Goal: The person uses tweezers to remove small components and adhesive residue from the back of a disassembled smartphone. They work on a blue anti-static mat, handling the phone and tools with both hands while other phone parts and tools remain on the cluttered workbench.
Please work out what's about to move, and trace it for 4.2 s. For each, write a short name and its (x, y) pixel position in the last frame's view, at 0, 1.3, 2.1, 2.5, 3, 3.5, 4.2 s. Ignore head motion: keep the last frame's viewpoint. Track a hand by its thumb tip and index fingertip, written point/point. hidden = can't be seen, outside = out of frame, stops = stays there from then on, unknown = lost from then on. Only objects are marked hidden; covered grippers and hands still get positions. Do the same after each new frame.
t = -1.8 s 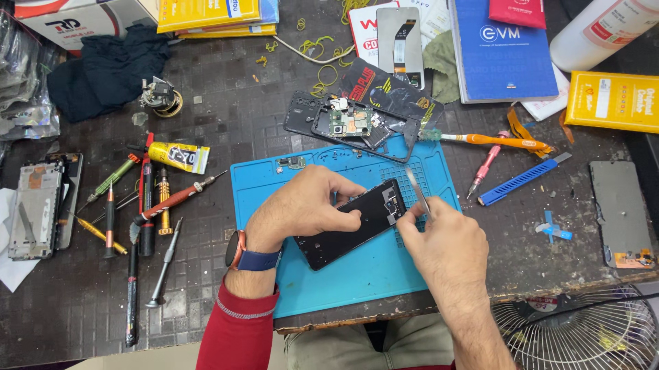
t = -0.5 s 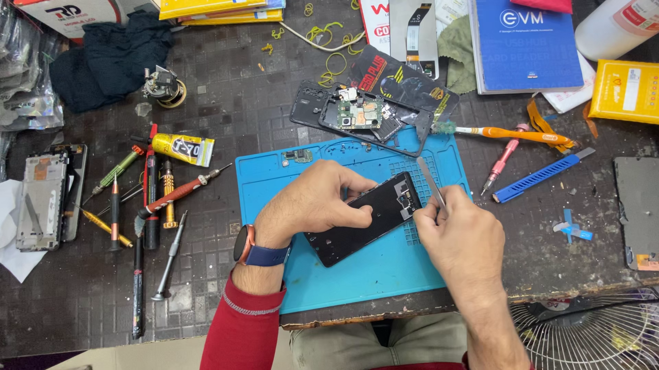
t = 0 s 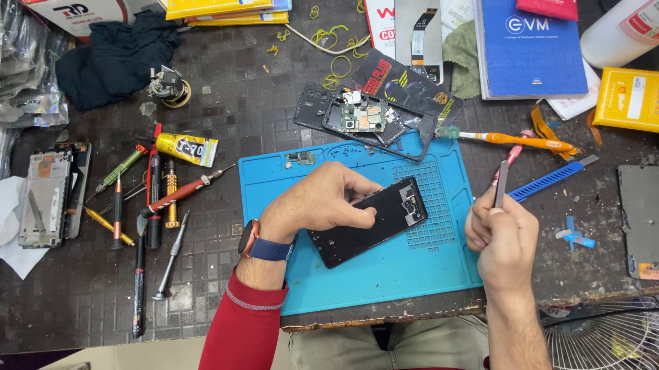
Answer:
black smartphone panel: (369, 223) (361, 238) stops
metal tweezers: (499, 195) (484, 233) (476, 235) (476, 234) (468, 234) (460, 239) (465, 243)
left hand: (370, 218)/(387, 198) (374, 235)/(386, 207) stops
right hand: (493, 211)/(484, 224) (465, 234)/(472, 226) (460, 236)/(465, 227) (461, 234)/(464, 227) (452, 238)/(454, 231) (442, 243)/(445, 234) (443, 242)/(448, 236)

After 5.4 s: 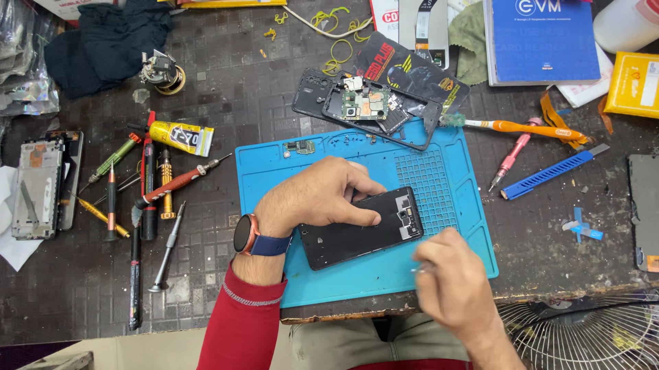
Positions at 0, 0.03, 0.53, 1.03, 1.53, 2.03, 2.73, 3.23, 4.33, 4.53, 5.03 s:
metal tweezers: (424, 270) (411, 264) (380, 267) (396, 241) (397, 248) (402, 245) (408, 239) stops
right hand: (415, 258)/(415, 247) (404, 258)/(406, 242) (393, 262)/(383, 241) (398, 245)/(400, 230) (385, 251)/(395, 241) (398, 247)/(399, 239) (401, 244)/(403, 233) (406, 244)/(408, 235) stops

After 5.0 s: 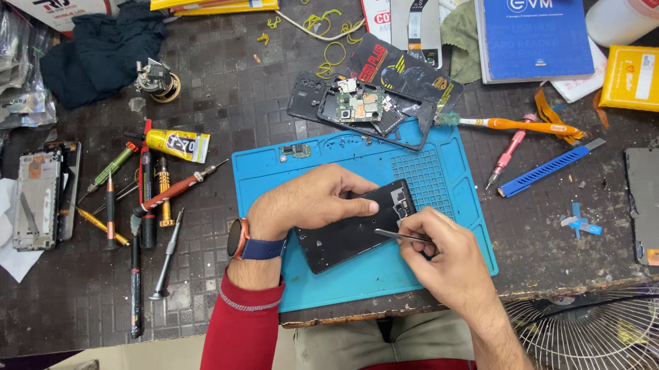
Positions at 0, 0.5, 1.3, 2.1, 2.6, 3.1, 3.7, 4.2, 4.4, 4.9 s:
metal tweezers: (408, 237) (414, 235) (399, 252) (461, 219) (445, 205) (406, 188) (403, 188) (435, 175) (428, 178) (407, 189)
left hand: (375, 212)/(385, 197) (373, 209)/(382, 197) (371, 197)/(377, 194) (371, 204)/(376, 194) (372, 210)/(374, 202) (371, 215)/(363, 215) (374, 212)/(337, 214) (374, 212)/(339, 214) (369, 211)/(355, 214) (372, 211)/(359, 212)
right hand: (403, 242)/(405, 235) (410, 240)/(410, 226) (400, 246)/(403, 228) (435, 220)/(437, 219) (417, 213)/(422, 208) (409, 205)/(426, 213) (409, 203)/(422, 203) (421, 192)/(422, 196) (416, 205)/(417, 200) (406, 202)/(417, 203)

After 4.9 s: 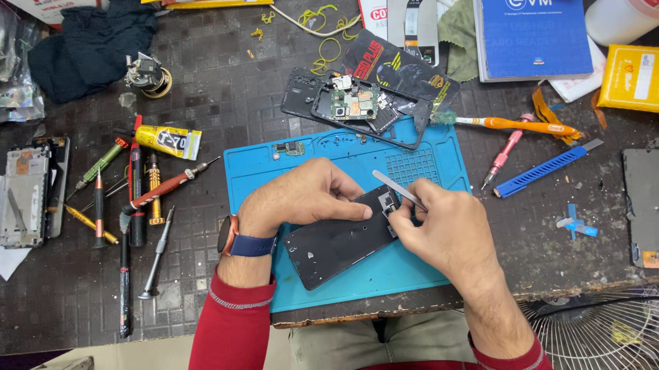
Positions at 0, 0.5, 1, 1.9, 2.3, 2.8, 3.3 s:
metal tweezers: (403, 192) (401, 191) (401, 189) (433, 174) (421, 186) (403, 183) (398, 184)
left hand: (367, 215)/(354, 215) (369, 217)/(358, 215) (368, 218)/(343, 220) (369, 216)/(367, 209) (368, 216)/(328, 213) (368, 217)/(330, 216) (366, 215)/(335, 218)
right hand: (401, 206)/(413, 206) (403, 211)/(417, 210) (405, 207)/(419, 208) (422, 194)/(423, 193) (411, 214)/(414, 207) (403, 206)/(416, 210) (403, 203)/(416, 208)

